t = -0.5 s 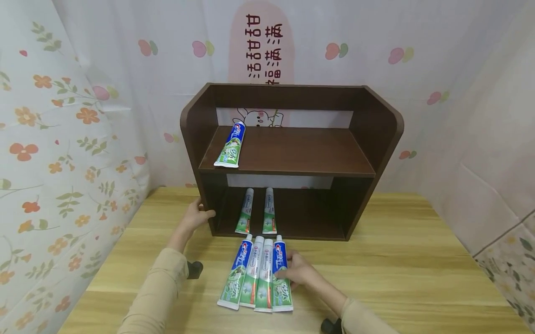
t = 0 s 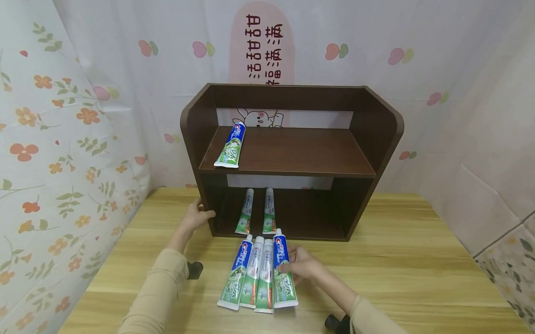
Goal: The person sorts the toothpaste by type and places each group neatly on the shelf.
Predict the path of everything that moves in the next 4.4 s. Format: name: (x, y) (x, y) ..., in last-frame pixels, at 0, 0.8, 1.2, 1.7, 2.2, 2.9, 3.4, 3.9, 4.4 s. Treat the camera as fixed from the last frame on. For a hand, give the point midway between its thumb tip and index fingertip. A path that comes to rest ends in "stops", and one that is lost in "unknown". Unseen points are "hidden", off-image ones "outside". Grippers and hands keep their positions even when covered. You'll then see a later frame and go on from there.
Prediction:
blue and green toothpaste tube: (283, 270) (285, 253) (282, 247) (284, 232) (287, 198) (286, 168) (284, 153) stops
right hand: (285, 263) (286, 244) (282, 236) (285, 220) (290, 188) (289, 159) (289, 145) (288, 142) (294, 139)

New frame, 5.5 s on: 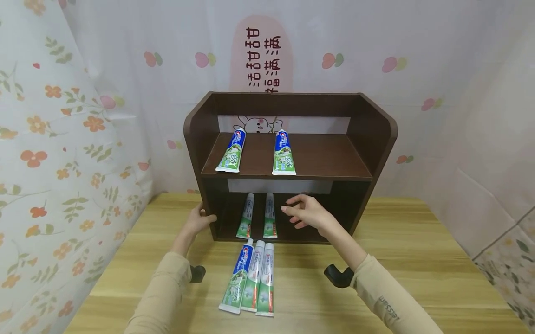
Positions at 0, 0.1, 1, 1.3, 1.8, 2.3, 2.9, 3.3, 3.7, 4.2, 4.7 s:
silver and green toothpaste tube: (267, 279) (267, 279) (267, 279) (266, 279) (266, 279) (273, 280) (288, 254) (292, 233) (291, 227) (294, 218) (291, 217)
right hand: (288, 207) (287, 212) (270, 257) (267, 265) (269, 266) (276, 267) (292, 241) (297, 223) (296, 217) (298, 208) (296, 208)

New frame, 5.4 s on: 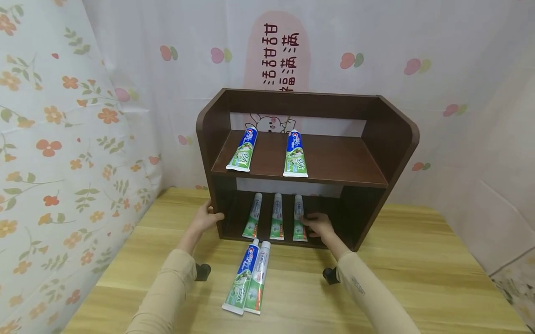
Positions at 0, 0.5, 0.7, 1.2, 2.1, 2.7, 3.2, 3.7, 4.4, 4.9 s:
silver and green toothpaste tube: (259, 277) (259, 277) (259, 277) (259, 277) (258, 277) (261, 276) (273, 272) (285, 263) (306, 242) (318, 230)
right hand: (308, 218) (309, 230) (309, 235) (291, 251) (264, 264) (263, 265) (275, 260) (288, 251) (310, 232) (322, 223)

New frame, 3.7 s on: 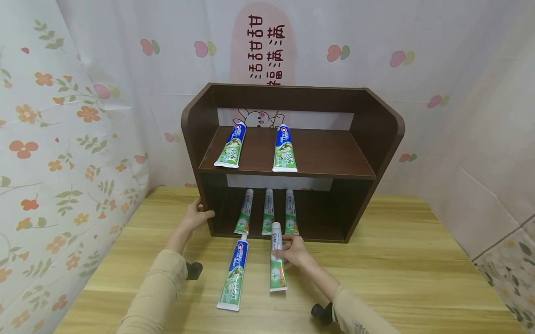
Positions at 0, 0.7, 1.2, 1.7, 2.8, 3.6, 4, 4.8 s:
silver and green toothpaste tube: (278, 258) (297, 236) (310, 224) (313, 217) (315, 215) (316, 220) stops
right hand: (280, 247) (301, 226) (313, 217) (318, 211) (319, 211) (281, 230) (260, 246) (239, 262)

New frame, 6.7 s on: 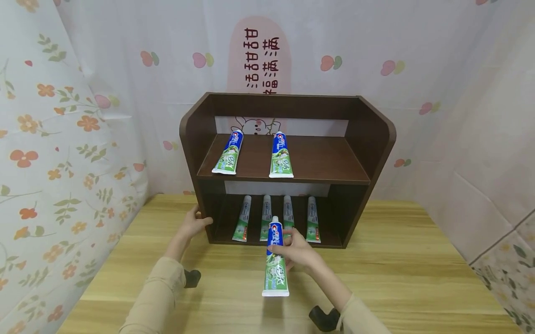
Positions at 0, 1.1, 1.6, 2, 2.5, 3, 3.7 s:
blue and green toothpaste tube: (275, 258) (313, 229) (320, 196) (324, 169) (328, 152) (328, 157) (327, 158)
right hand: (279, 240) (315, 204) (324, 174) (329, 152) (331, 140) (330, 147) (333, 152)

